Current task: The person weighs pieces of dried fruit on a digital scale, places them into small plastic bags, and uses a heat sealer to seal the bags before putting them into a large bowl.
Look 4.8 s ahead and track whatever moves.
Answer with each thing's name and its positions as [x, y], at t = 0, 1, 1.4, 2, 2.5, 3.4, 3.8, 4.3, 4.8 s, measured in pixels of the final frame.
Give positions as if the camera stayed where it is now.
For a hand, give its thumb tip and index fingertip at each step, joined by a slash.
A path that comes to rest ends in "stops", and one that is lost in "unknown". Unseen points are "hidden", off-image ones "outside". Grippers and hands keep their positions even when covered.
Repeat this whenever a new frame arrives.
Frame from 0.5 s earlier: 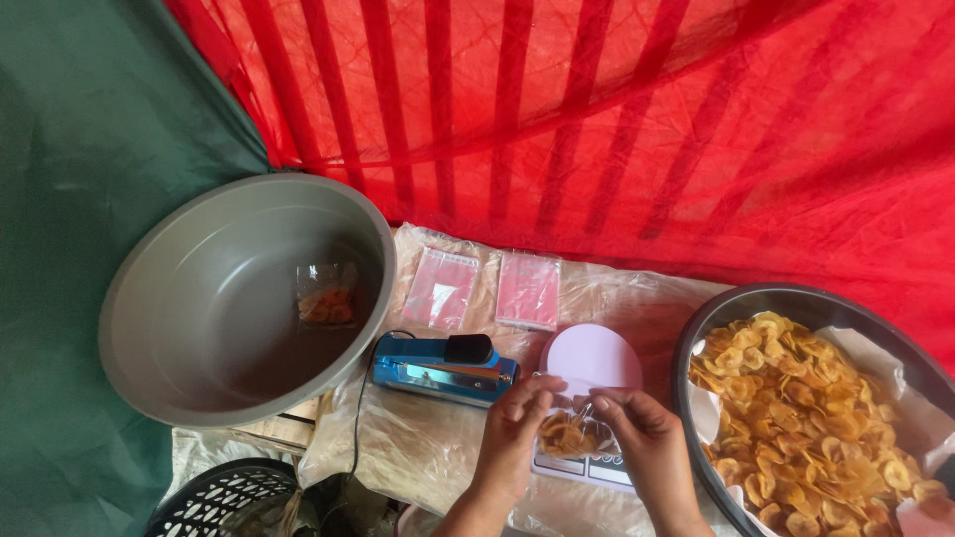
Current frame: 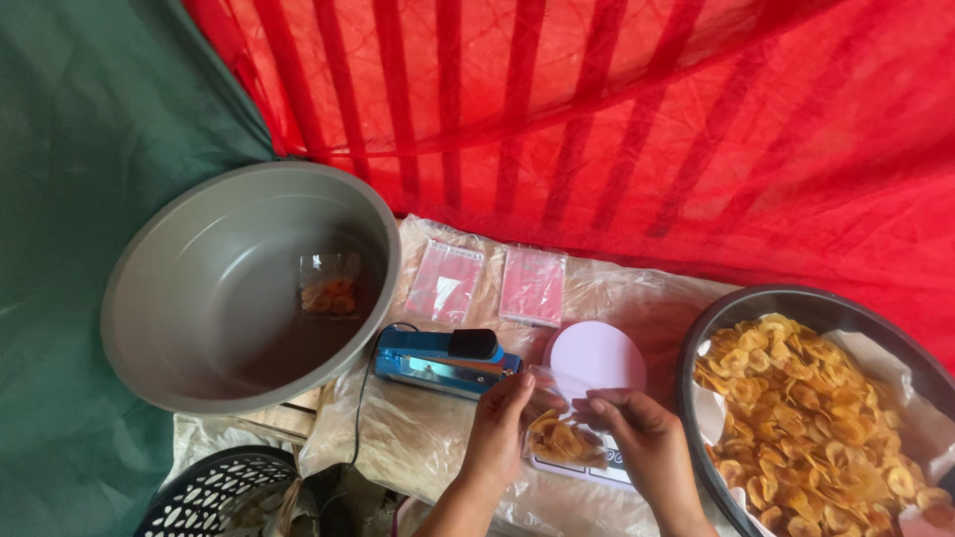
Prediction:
small clear plastic bag of dried fruit chips: [563, 431] [455, 405] [457, 401] [452, 393] [449, 395] [445, 399] [444, 400] [441, 396] [450, 411]
left hand: [526, 381]/[542, 387] [456, 416]/[450, 396] [455, 404]/[453, 390] [447, 395]/[444, 385] [444, 394]/[444, 384] [432, 406]/[439, 394] [437, 407]/[439, 397] [440, 400]/[435, 388] [449, 420]/[444, 399]
right hand: [601, 409]/[594, 403] [526, 346]/[516, 315] [495, 373]/[474, 347] [505, 378]/[483, 347] [514, 388]/[485, 354] [490, 379]/[484, 359] [490, 380]/[483, 361] [487, 382]/[476, 356] [517, 356]/[512, 323]

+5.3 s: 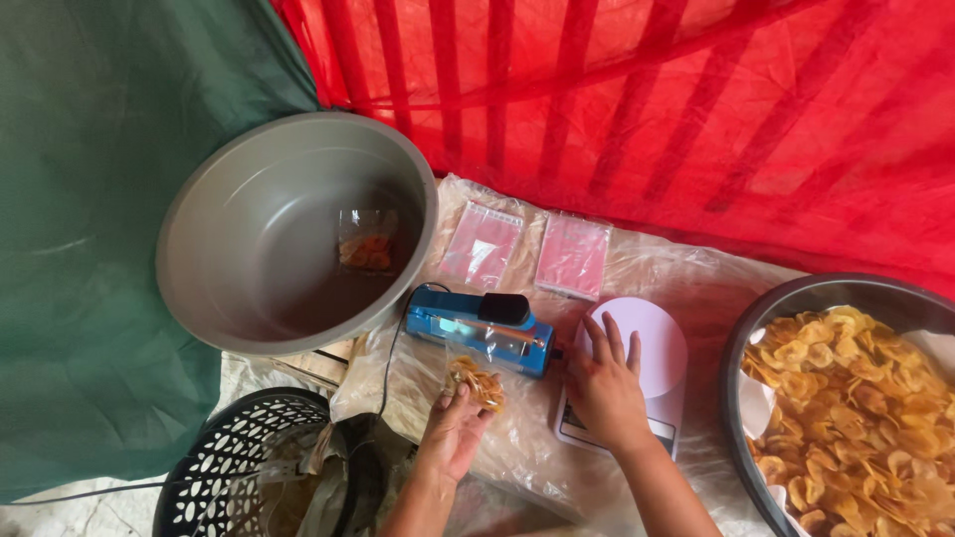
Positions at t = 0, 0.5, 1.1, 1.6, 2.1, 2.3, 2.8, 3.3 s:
small clear plastic bag of dried fruit chips: [476, 380] [477, 372] [476, 370] [483, 361] [480, 366] [479, 377] [481, 381] [467, 381]
left hand: [464, 390]/[471, 375] [465, 384]/[468, 363] [462, 377]/[468, 360] [469, 370]/[472, 351] [475, 376]/[473, 356] [471, 388]/[472, 364] [468, 388]/[471, 366] [452, 384]/[461, 363]
right hand: [568, 380]/[563, 341] [557, 369]/[551, 341] [552, 373]/[549, 357] [558, 366]/[555, 355] [557, 367]/[551, 351] [562, 366]/[554, 349] [527, 393]/[547, 323] [522, 391]/[546, 322]

